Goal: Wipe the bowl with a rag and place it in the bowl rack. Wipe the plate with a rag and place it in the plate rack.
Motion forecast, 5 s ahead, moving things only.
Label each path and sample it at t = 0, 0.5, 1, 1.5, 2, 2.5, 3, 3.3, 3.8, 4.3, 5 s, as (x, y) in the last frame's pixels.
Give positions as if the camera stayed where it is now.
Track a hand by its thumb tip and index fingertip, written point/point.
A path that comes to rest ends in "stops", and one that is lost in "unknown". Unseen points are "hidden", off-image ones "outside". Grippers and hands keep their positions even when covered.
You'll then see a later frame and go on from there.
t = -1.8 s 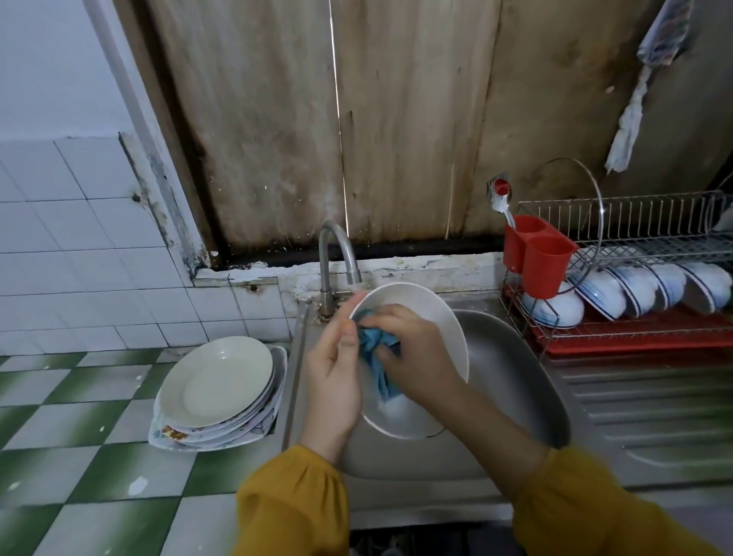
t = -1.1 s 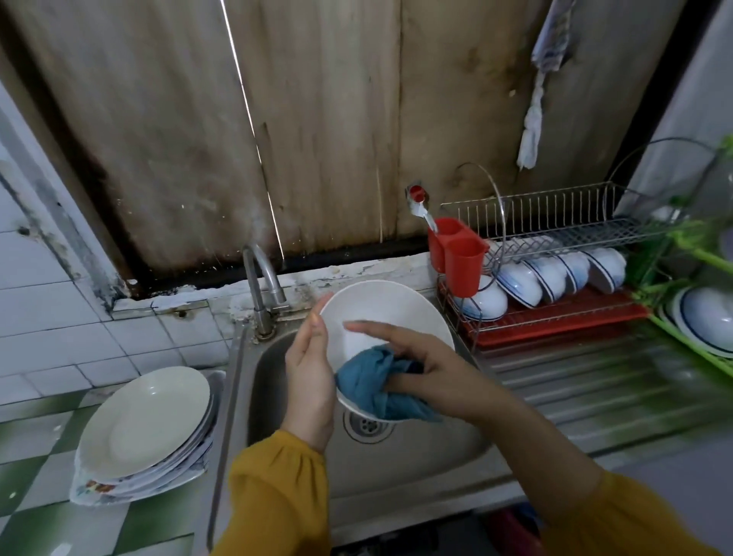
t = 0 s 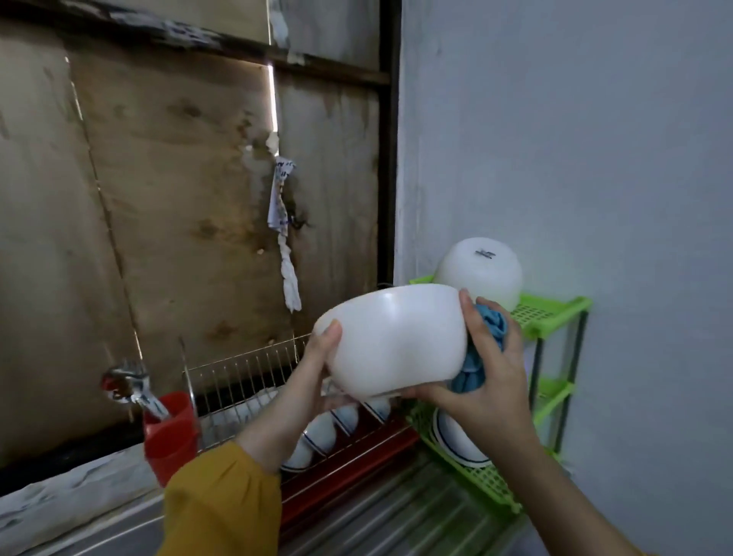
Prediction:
white bowl: (393, 340) (475, 256) (491, 266) (480, 273) (480, 271) (468, 272) (468, 272) hidden hidden hidden hidden
blue rag: (481, 346) (562, 258) (558, 271) (534, 292) (547, 261) (470, 281) (185, 478) outside outside outside outside
left hand: (345, 315)/(349, 315) (488, 321)/(435, 220) (497, 299)/(460, 235) (500, 301)/(447, 250) (506, 303)/(443, 255) (417, 302)/(399, 273) (117, 529)/(109, 477) outside outside outside outside
right hand: (403, 383)/(457, 289) (488, 335)/(541, 219) (508, 309)/(534, 235) (504, 300)/(527, 246) (541, 280)/(542, 228) (461, 306)/(451, 250) (180, 519)/(134, 458) outside outside outside outside

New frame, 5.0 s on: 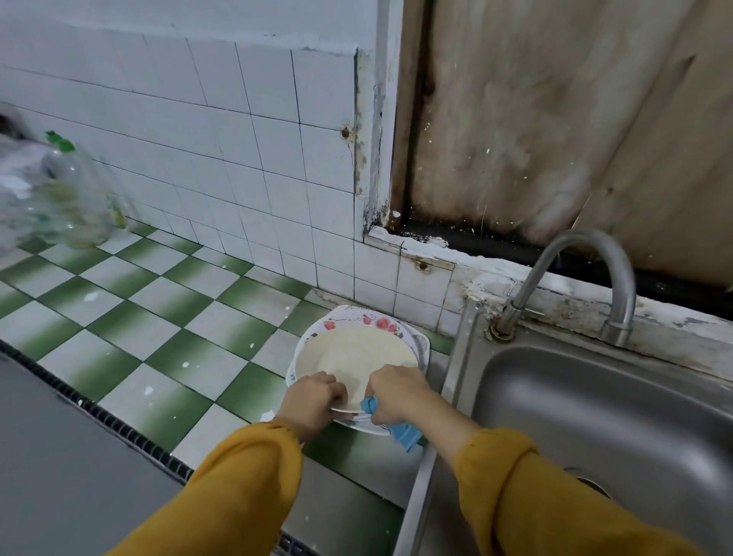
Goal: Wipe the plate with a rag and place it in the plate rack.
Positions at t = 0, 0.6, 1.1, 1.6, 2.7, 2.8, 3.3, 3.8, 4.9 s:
blue rag: (393, 423) (412, 406) (408, 360) (446, 350) outside outside outside outside outside
cream deep plate: (356, 367) (352, 389) (342, 343) (421, 411) outside outside outside outside outside
left hand: (344, 400)/(348, 389) (356, 402)/(366, 365) (329, 326)/(315, 295) (396, 379)/(384, 335) outside outside outside outside outside
right hand: (369, 413)/(372, 395) (378, 396)/(367, 369) (408, 325)/(427, 308) (458, 288)/(447, 278) outside outside outside outside outside

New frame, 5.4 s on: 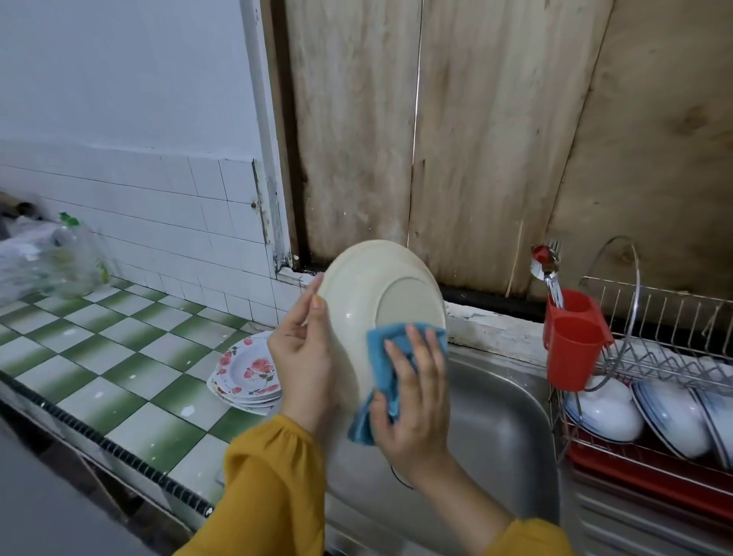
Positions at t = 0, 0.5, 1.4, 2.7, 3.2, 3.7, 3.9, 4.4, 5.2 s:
blue rag: (389, 373) (429, 336) (447, 380) (459, 374) (494, 400) (359, 404) (400, 363) (409, 345) (391, 373)
cream deep plate: (380, 330) (393, 371) (388, 331) (391, 378) (392, 387) (391, 387) (378, 387) (383, 386) (365, 371)
left hand: (318, 299)/(322, 276) (371, 320)/(383, 295) (318, 296)/(322, 274) (345, 333)/(364, 321) (324, 353)/(338, 353) (333, 337)/(342, 315) (327, 328)/(333, 303) (361, 352)/(352, 315) (317, 331)/(318, 305)
right hand: (379, 378)/(387, 335) (430, 299)/(438, 263) (461, 347)/(466, 321) (452, 326)/(446, 345) (468, 335)/(464, 375) (336, 415)/(325, 370) (386, 377)/(393, 334) (402, 352)/(419, 309) (388, 383)/(386, 338)

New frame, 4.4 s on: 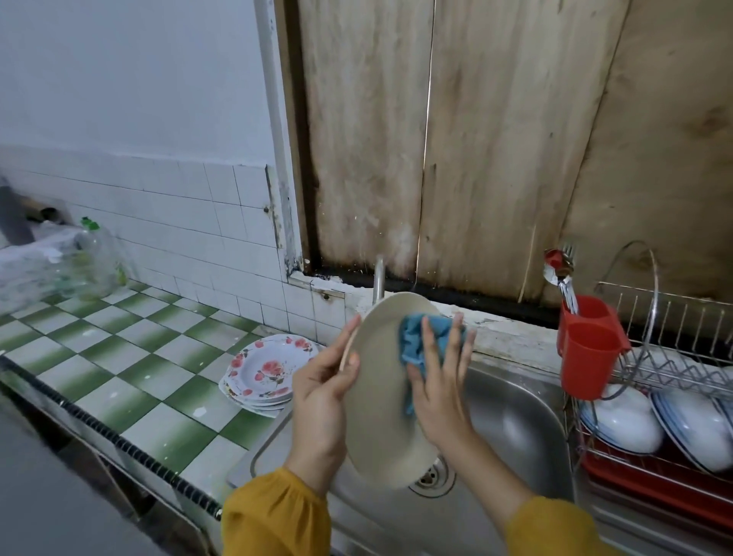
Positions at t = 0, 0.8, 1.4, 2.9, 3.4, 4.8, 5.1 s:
blue rag: (419, 350) (400, 377) (428, 335) (386, 353) (385, 354) (376, 358) (422, 351)
cream deep plate: (393, 390) (375, 375) (393, 388) (419, 405) (417, 400) (405, 408) (410, 421)
left hand: (371, 355)/(363, 318) (327, 334)/(329, 307) (349, 353)/(352, 320) (381, 362)/(387, 332) (373, 353)/(377, 323) (356, 366)/(350, 331) (357, 379)/(367, 350)
right hand: (412, 356)/(429, 313) (397, 387)/(396, 342) (417, 340)/(437, 293) (365, 369)/(395, 315) (366, 369)/(392, 317) (356, 364)/(382, 314) (414, 345)/(458, 313)

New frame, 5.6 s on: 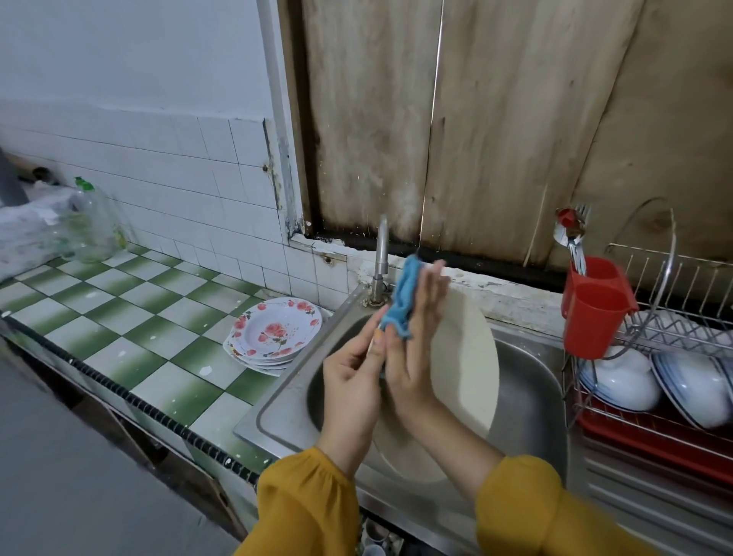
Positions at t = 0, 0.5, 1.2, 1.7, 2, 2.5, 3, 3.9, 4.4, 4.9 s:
blue rag: (402, 300) (365, 371) (416, 307) (420, 314) (444, 313) (449, 299) (402, 309) (432, 342) (512, 294) (708, 407)
cream deep plate: (436, 382) (381, 337) (381, 341) (364, 317) (384, 311) (385, 328) (369, 347) (351, 307) (426, 377) (611, 319)
left hand: (384, 334)/(384, 302) (333, 298)/(335, 269) (340, 300)/(343, 272) (337, 279)/(333, 255) (316, 275)/(339, 265) (319, 319)/(325, 299) (336, 290)/(341, 272) (273, 282)/(276, 256) (398, 308)/(404, 280) (551, 210)/(549, 189)
right hand: (392, 307)/(431, 263) (360, 371)/(380, 320) (404, 311)/(430, 268) (419, 303)/(435, 283) (468, 288)/(446, 291) (443, 267)/(431, 281) (393, 284)/(397, 258) (432, 332)/(443, 295) (542, 259)/(554, 203) (601, 407)/(654, 286)

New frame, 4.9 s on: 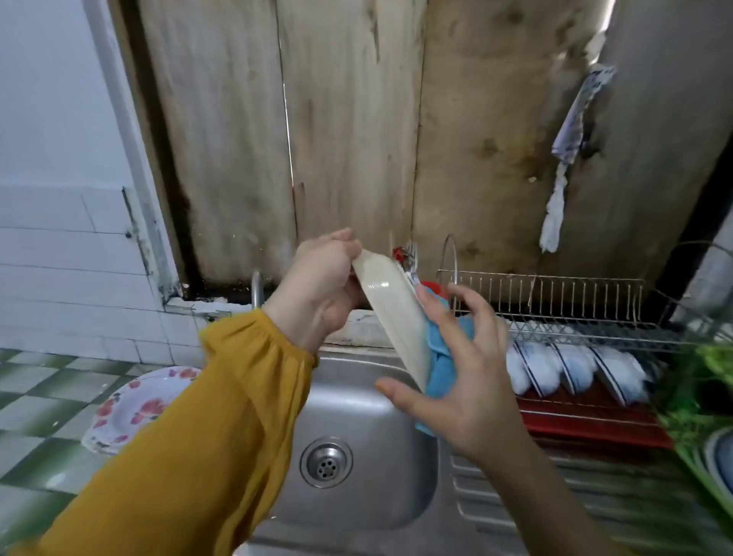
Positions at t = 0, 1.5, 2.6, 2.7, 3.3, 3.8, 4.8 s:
blue rag: (441, 361) (513, 238) (476, 275) (476, 278) (418, 301) (223, 366) (172, 429)
cream deep plate: (395, 319) (477, 257) (463, 255) (463, 257) (459, 251) hidden hidden
left hand: (354, 249)/(356, 235) (463, 279)/(465, 237) (457, 278)/(458, 241) (458, 279)/(459, 240) (393, 303)/(387, 265) (198, 379)/(192, 353) (126, 437)/(142, 425)
right hand: (383, 377)/(408, 292) (499, 245)/(502, 219) (465, 261)/(468, 239) (466, 263)/(467, 239) (415, 290)/(407, 269) (207, 356)/(210, 334) (148, 433)/(152, 418)

